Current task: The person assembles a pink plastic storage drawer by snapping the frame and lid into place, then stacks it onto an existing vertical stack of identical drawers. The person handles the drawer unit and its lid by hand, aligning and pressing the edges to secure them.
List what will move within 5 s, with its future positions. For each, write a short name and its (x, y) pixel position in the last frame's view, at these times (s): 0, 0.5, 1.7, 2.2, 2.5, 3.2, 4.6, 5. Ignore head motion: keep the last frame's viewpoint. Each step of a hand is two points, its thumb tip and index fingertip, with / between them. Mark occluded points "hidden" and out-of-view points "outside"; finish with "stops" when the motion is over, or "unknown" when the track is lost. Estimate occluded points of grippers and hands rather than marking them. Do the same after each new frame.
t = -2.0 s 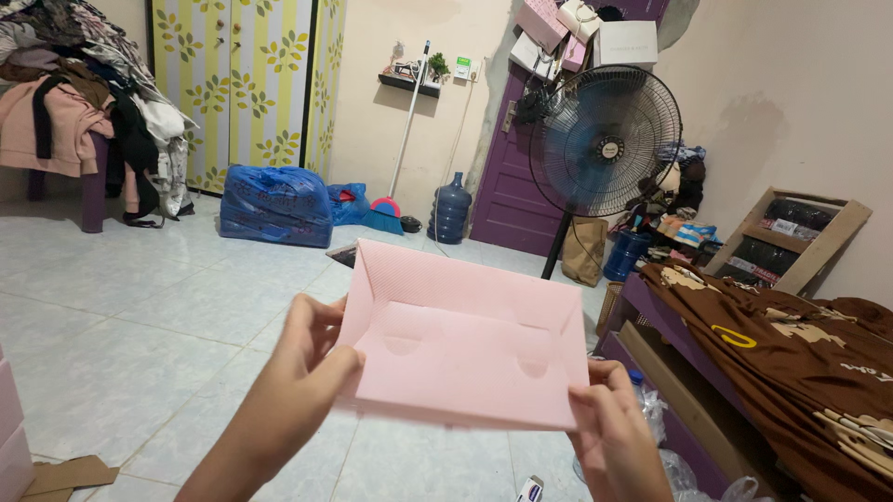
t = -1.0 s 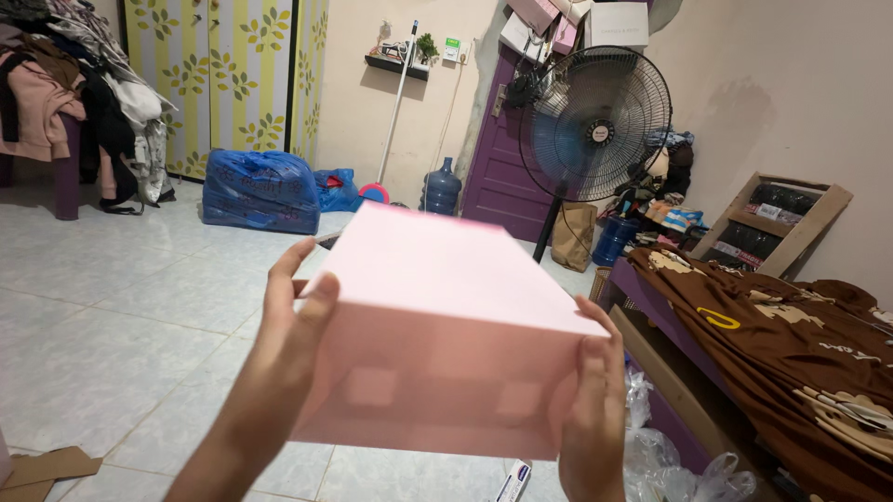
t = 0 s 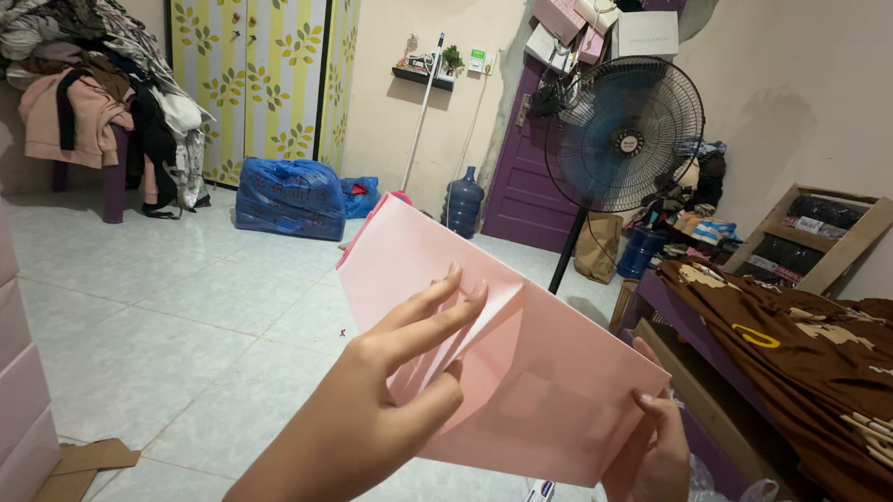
pink plastic storage box with clear lid: (505, 342) (510, 340) (472, 341) (464, 349) (494, 356) (491, 355) (452, 343) (487, 379)
left hand: (449, 387)/(476, 298) (445, 363)/(485, 296) (324, 303)/(352, 237) (333, 306)/(340, 259) (375, 315)/(383, 284) (400, 311)/(375, 266) (284, 280)/(295, 279) (378, 325)/(394, 304)
right hand: (642, 393)/(636, 342) (651, 398)/(638, 344) (589, 387)/(609, 320) (587, 391)/(597, 320) (613, 372)/(614, 310) (633, 357)/(625, 306) (608, 437)/(620, 298) (605, 356)/(622, 319)

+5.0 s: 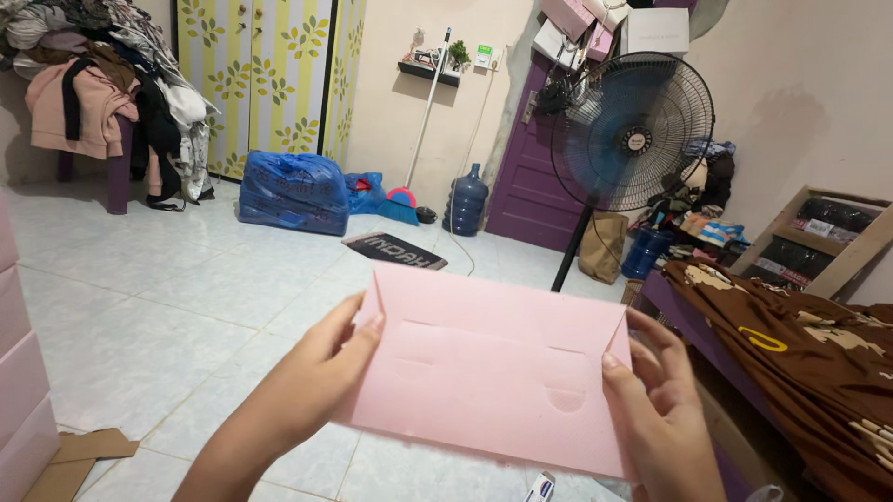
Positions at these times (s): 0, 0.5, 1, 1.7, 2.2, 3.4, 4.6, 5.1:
pink plastic storage box with clear lid: (491, 374) (491, 392) (500, 396) (520, 272) (534, 281) (474, 352) (465, 318) (464, 298)
left hand: (383, 317)/(399, 297) (379, 308)/(389, 319) (401, 305)/(409, 301) (384, 341)/(383, 279) (421, 348)/(400, 298) (390, 326)/(367, 297) (379, 299)/(364, 256) (373, 288)/(359, 240)
right hand: (610, 353)/(628, 315) (596, 374)/(618, 338) (615, 381)/(642, 325) (611, 387)/(613, 350) (563, 364)/(582, 337) (571, 379)/(565, 355) (414, 392)/(444, 322) (441, 378)/(488, 316)

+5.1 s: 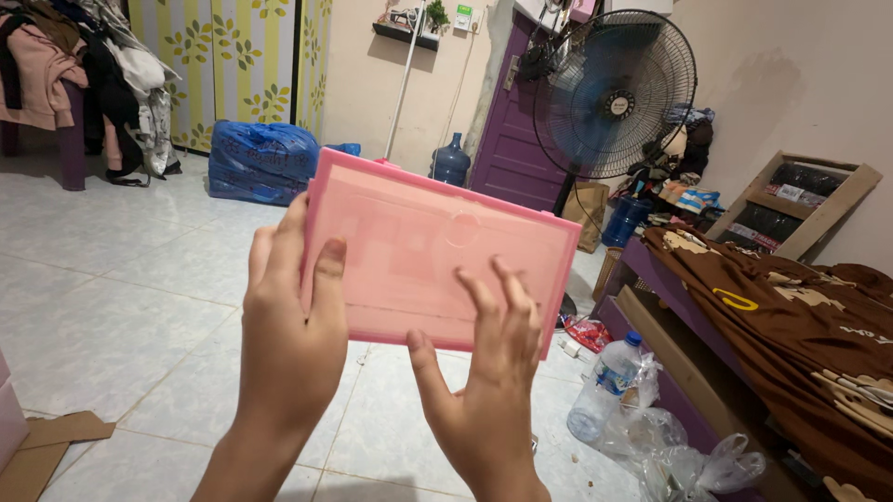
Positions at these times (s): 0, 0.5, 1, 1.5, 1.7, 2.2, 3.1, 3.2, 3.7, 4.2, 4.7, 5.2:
pink plastic storage box with clear lid: (435, 255) (466, 268) (451, 252) (419, 215) (420, 184) (491, 262) (483, 351) (459, 356) (429, 369) (351, 396) (361, 450) (365, 445)
left hand: (333, 245)/(316, 194) (363, 256)/(348, 203) (343, 242)/(325, 190) (425, 282)/(406, 221) (451, 308)/(454, 247) (470, 314)/(456, 267) (435, 365)/(420, 376) (410, 370)/(392, 369) (368, 362)/(365, 346) (309, 342)/(307, 334) (363, 374)/(352, 363) (356, 367)/(348, 362)
right hand: (413, 341)/(462, 274) (420, 316)/(453, 244) (465, 307)/(526, 256) (489, 302)/(511, 256) (575, 286)/(552, 266) (502, 293)/(521, 296) (545, 295)/(539, 301) (556, 303)/(557, 304) (544, 324)/(532, 321) (534, 343)/(564, 323) (435, 435)/(432, 381) (442, 381)/(444, 367)

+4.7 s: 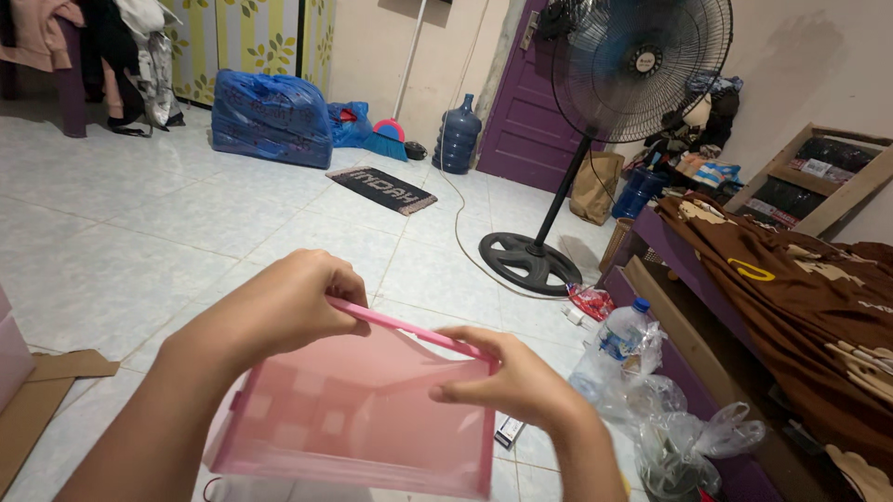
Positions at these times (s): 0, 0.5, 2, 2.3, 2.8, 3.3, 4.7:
pink plastic storage box with clear lid: (366, 407) (369, 403) outside outside outside outside outside
left hand: (368, 332)/(357, 322) (361, 326)/(353, 321) (360, 457)/(356, 421) (316, 455)/(313, 433) (318, 445)/(320, 433) (316, 453)/(324, 430) (393, 484)/(402, 465)
right hand: (440, 396)/(438, 344) (448, 343)/(451, 329) (440, 469)/(452, 458) (460, 465)/(460, 451) (479, 488)/(474, 462) (454, 492)/(454, 464) (461, 498)/(478, 484)

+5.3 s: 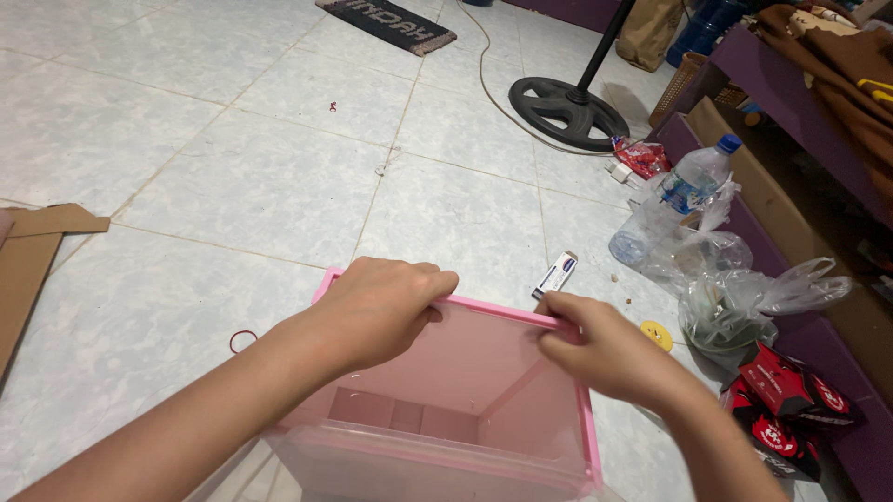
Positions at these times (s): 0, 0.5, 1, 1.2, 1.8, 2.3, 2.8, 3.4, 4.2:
pink plastic storage box with clear lid: (440, 393) (441, 394) (426, 391) (423, 392) (435, 391) (441, 387) (435, 377) (435, 376) (416, 356)
left hand: (433, 313)/(428, 306) (437, 314)/(442, 305) (437, 346)/(424, 311) (445, 337)/(465, 297) (445, 318)/(442, 311) (416, 313)/(433, 314) (395, 317)/(433, 284) (369, 327)/(350, 301) (375, 306)/(387, 296)
right hand: (541, 341)/(542, 338) (527, 336)/(542, 332) (511, 317)/(504, 301) (511, 322)/(499, 292) (528, 300)/(505, 306) (523, 294)/(512, 303) (504, 299)/(485, 285) (525, 312)/(523, 294) (529, 331)/(488, 296)

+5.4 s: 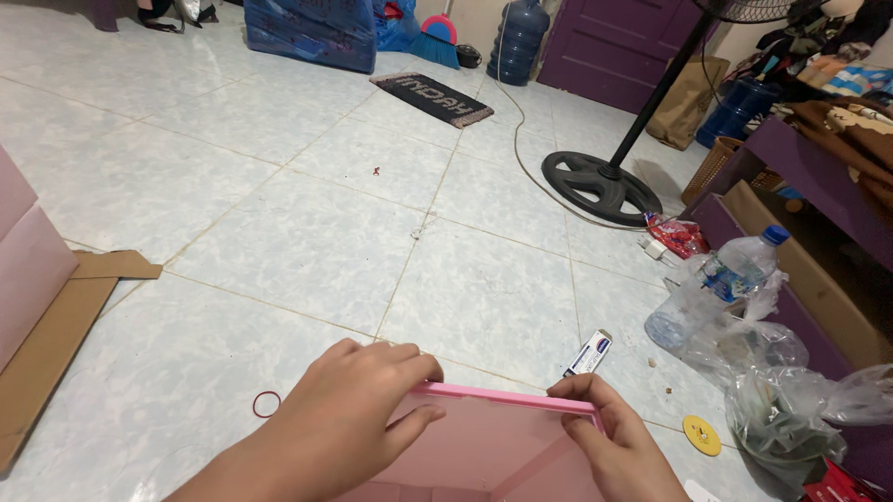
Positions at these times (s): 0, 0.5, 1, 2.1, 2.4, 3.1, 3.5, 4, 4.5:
pink plastic storage box with clear lid: (474, 453) (487, 454) (489, 451) (494, 458) (485, 464) (487, 468) (460, 465) (444, 452) (453, 441)
left hand: (436, 414)/(430, 396) (408, 401)/(418, 401) (428, 399)/(430, 384) (484, 437)/(490, 395) (474, 409)/(487, 410) (492, 421)/(483, 414) (512, 405)/(495, 402) (414, 415)/(395, 403) (396, 412)/(395, 409)
right hand: (566, 417)/(556, 397) (577, 421)/(574, 392) (639, 391)/(628, 372) (560, 409)/(544, 396) (546, 420)/(542, 397) (542, 429)/(543, 402) (540, 396)/(525, 403) (540, 398)/(526, 390) (531, 424)/(521, 391)

